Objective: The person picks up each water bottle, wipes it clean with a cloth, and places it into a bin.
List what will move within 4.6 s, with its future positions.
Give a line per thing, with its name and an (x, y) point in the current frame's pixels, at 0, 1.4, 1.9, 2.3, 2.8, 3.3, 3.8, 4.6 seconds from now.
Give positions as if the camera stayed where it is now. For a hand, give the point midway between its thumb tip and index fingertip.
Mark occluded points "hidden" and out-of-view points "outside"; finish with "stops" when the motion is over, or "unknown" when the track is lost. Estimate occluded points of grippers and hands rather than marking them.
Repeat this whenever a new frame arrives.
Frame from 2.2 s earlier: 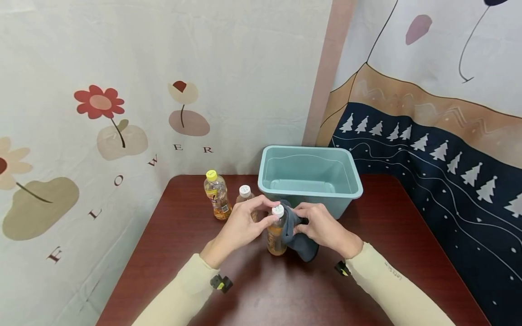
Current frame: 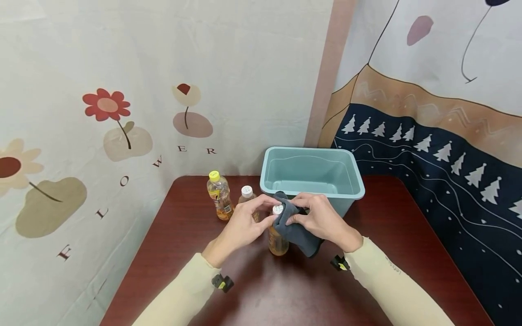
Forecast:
dark gray cloth: (296, 231) (301, 250) (301, 258) (302, 258) (302, 257) (301, 250) (301, 241) (297, 231)
right hand: (277, 214) (282, 236) (283, 242) (283, 243) (282, 243) (282, 233) (283, 222) (278, 215)

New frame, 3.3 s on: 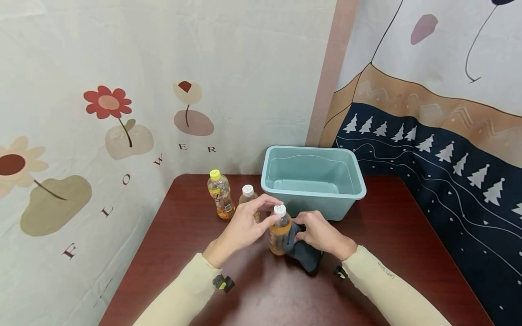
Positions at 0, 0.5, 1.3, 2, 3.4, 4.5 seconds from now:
dark gray cloth: (302, 250) (302, 241) (298, 231) (304, 230) (299, 233) (301, 258)
right hand: (282, 233) (284, 222) (279, 215) (290, 214) (284, 219) (283, 240)

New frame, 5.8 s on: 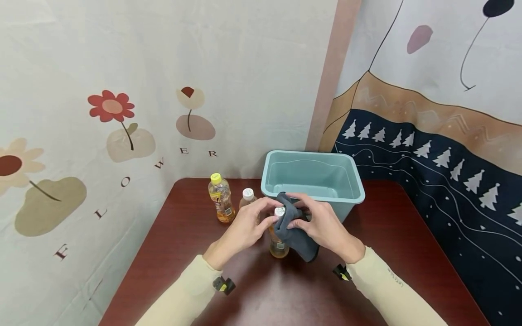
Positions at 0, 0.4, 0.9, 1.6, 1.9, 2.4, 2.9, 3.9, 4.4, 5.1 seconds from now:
dark gray cloth: (295, 233) (295, 237) (295, 244) (298, 259) (299, 258) (300, 241) (295, 233) (298, 237) (300, 253) (300, 261)
right hand: (279, 212) (281, 221) (287, 229) (286, 238) (286, 234) (285, 221) (280, 215) (284, 223) (285, 232) (284, 238)

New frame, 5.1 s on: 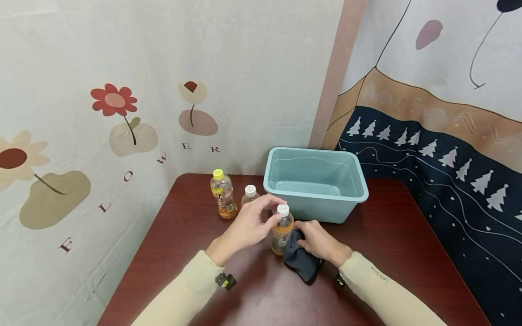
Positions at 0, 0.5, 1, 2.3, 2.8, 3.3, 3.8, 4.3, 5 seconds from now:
white-capped bottle of amber drink: (281, 232) (281, 232) (280, 233) (282, 230) (282, 218) (281, 195) (288, 155) (294, 151) (286, 164)
dark gray cloth: (302, 259) (301, 255) (302, 240) (306, 230) (315, 231) (318, 234) (319, 237) (320, 238) (322, 240)
left hand: (278, 211) (278, 212) (277, 212) (277, 209) (274, 191) (271, 159) (278, 123) (287, 124) (279, 143)
right hand: (286, 236) (287, 232) (287, 220) (297, 216) (308, 214) (311, 216) (311, 218) (313, 219) (315, 221)

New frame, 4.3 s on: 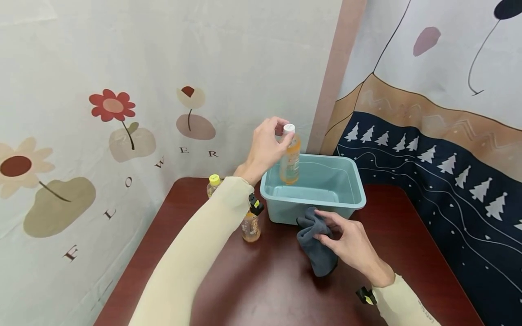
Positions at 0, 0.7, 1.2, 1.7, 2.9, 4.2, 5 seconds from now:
white-capped bottle of amber drink: (290, 157) (283, 169) (282, 174) (277, 173) stops
white-capped bottle of amber drink: (250, 225) (250, 225) (250, 225) (250, 225) (250, 225) (257, 233) (267, 242)
dark gray cloth: (316, 244) (319, 246) (318, 247) (312, 249) (310, 254) (303, 245) (289, 232)
left hand: (284, 130) (277, 148) (276, 151) (271, 145) (240, 196) (257, 208) (273, 215)
right hand: (309, 225) (312, 227) (312, 228) (305, 230) (302, 234) (299, 228) (287, 213)

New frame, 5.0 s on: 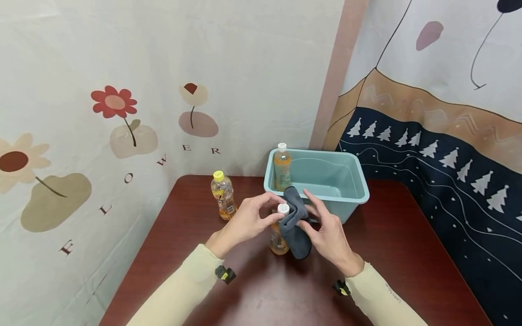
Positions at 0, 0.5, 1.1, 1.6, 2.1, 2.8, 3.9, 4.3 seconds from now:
dark gray cloth: (294, 227) (291, 228) (297, 251) (298, 259) (299, 257) (298, 237) (299, 247) (299, 258)
right hand: (293, 208) (282, 218) (284, 233) (285, 241) (283, 238) (283, 219) (285, 228) (284, 238)

